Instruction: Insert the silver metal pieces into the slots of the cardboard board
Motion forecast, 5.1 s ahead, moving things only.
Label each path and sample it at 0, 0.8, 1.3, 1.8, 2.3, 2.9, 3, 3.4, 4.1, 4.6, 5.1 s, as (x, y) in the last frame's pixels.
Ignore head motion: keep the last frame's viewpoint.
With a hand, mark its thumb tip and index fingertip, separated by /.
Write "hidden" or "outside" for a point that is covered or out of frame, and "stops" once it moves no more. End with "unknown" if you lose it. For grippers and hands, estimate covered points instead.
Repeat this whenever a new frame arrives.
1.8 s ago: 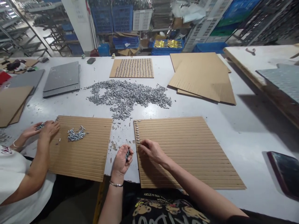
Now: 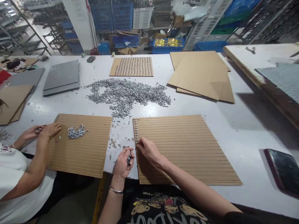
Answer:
right hand: (139, 145)/(139, 145) (135, 154)/(134, 154) (149, 146)/(149, 148) (142, 149)/(141, 150) (141, 149)/(139, 150) (139, 156)/(141, 160) (142, 155)/(143, 159) (147, 151)/(148, 153) (150, 155)/(151, 156) (142, 151)/(141, 154) (141, 152)/(142, 154)

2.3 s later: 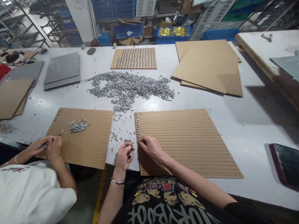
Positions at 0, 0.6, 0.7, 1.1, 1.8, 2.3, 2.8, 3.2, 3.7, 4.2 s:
handful of small silver metal pieces: (129, 154) (131, 152) (132, 152) (128, 153) (129, 155) (129, 155) (132, 158) (133, 159) (128, 158) (132, 159)
left hand: (131, 146)/(130, 145) (139, 151)/(136, 150) (138, 150)/(136, 150) (129, 146)/(130, 144) (130, 147)/(132, 146) (130, 149)/(132, 145) (135, 151)/(134, 150) (138, 152)/(137, 153) (131, 150)/(133, 147) (137, 154)/(136, 152)
right hand: (142, 142)/(140, 144) (140, 149)/(142, 152) (143, 148)/(144, 152) (149, 144)/(150, 146) (151, 148)/(152, 149) (144, 145)/(143, 147) (142, 146)/(143, 148) (146, 151)/(148, 155) (143, 147)/(144, 151) (142, 152)/(142, 154)

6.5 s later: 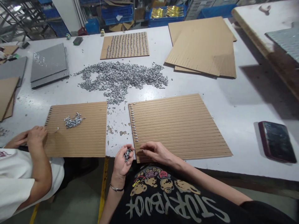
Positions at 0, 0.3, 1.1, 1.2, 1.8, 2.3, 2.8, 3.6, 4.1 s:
handful of small silver metal pieces: (128, 154) (127, 155) (129, 154) (131, 154) (126, 158) (131, 157) (128, 161) (128, 164) (130, 162)
left hand: (128, 148)/(130, 147) (126, 147)/(127, 147) (135, 150)/(134, 152) (136, 150)/(136, 152) (129, 151)/(128, 150) (138, 155)/(136, 154) (127, 152)/(127, 154) (131, 156)/(130, 155) (138, 159)/(137, 157)
right hand: (143, 151)/(141, 151) (141, 145)/(142, 148) (138, 151)/(139, 152) (140, 149)/(141, 152) (139, 145)/(139, 146) (143, 152)/(144, 156) (146, 150)/(144, 151) (140, 149)/(140, 150) (141, 157)/(143, 161)

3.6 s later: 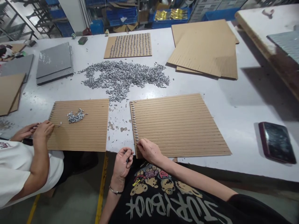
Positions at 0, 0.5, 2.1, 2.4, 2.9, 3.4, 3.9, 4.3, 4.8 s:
handful of small silver metal pieces: (128, 159) (130, 157) (137, 160) (134, 162) (129, 164) (130, 168) (132, 167) (130, 164) (128, 167)
left hand: (130, 151)/(130, 150) (137, 153)/(136, 153) (137, 151)/(140, 157) (141, 159)/(141, 163) (129, 155)/(131, 155) (132, 158)/(132, 159) (136, 159)/(134, 161) (135, 160)/(135, 161) (127, 157)/(127, 158)
right hand: (140, 145)/(139, 146) (141, 152)/(142, 156) (140, 150)/(140, 152) (144, 158)/(145, 160) (142, 151)/(144, 155) (141, 152)/(142, 154) (141, 157)/(142, 159) (143, 159)/(144, 162) (141, 154)/(142, 157)

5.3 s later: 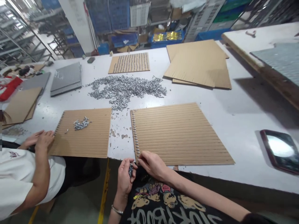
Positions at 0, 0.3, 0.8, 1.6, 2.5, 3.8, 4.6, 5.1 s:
handful of small silver metal pieces: (131, 170) (136, 152) (122, 112) (124, 115) (126, 116) (124, 115) (125, 118) (127, 120)
left hand: (129, 160)/(133, 161) (135, 140)/(139, 142) (123, 109)/(123, 108) (125, 110)/(125, 110) (129, 110)/(130, 112) (124, 110)/(124, 111) (128, 115)/(129, 116) (130, 114)/(131, 116)
right hand: (139, 159)/(139, 161) (137, 147)/(137, 149) (140, 112)/(141, 114) (136, 112)/(136, 114) (136, 111)/(137, 113) (137, 115)/(137, 116) unknown

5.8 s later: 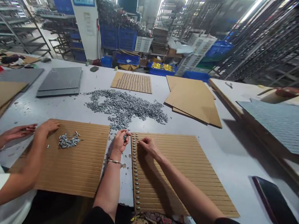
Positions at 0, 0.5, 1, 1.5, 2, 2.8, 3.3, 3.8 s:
handful of small silver metal pieces: (125, 137) (126, 138) (129, 143) (130, 141) (125, 137) (125, 140) (131, 142) (125, 139)
left hand: (126, 131)/(127, 131) (128, 130)/(129, 133) (127, 130)/(136, 133) (136, 136)/(135, 135) (126, 131)/(128, 130) (128, 132)/(128, 133) (134, 135)/(133, 137) (128, 132)/(129, 133)
right hand: (141, 141)/(142, 145) (139, 141)/(142, 146) (132, 138)/(130, 140) (135, 135)/(135, 136) (140, 144)/(140, 146) (139, 144)/(139, 145) (137, 137)/(137, 138) (140, 145)/(141, 149)

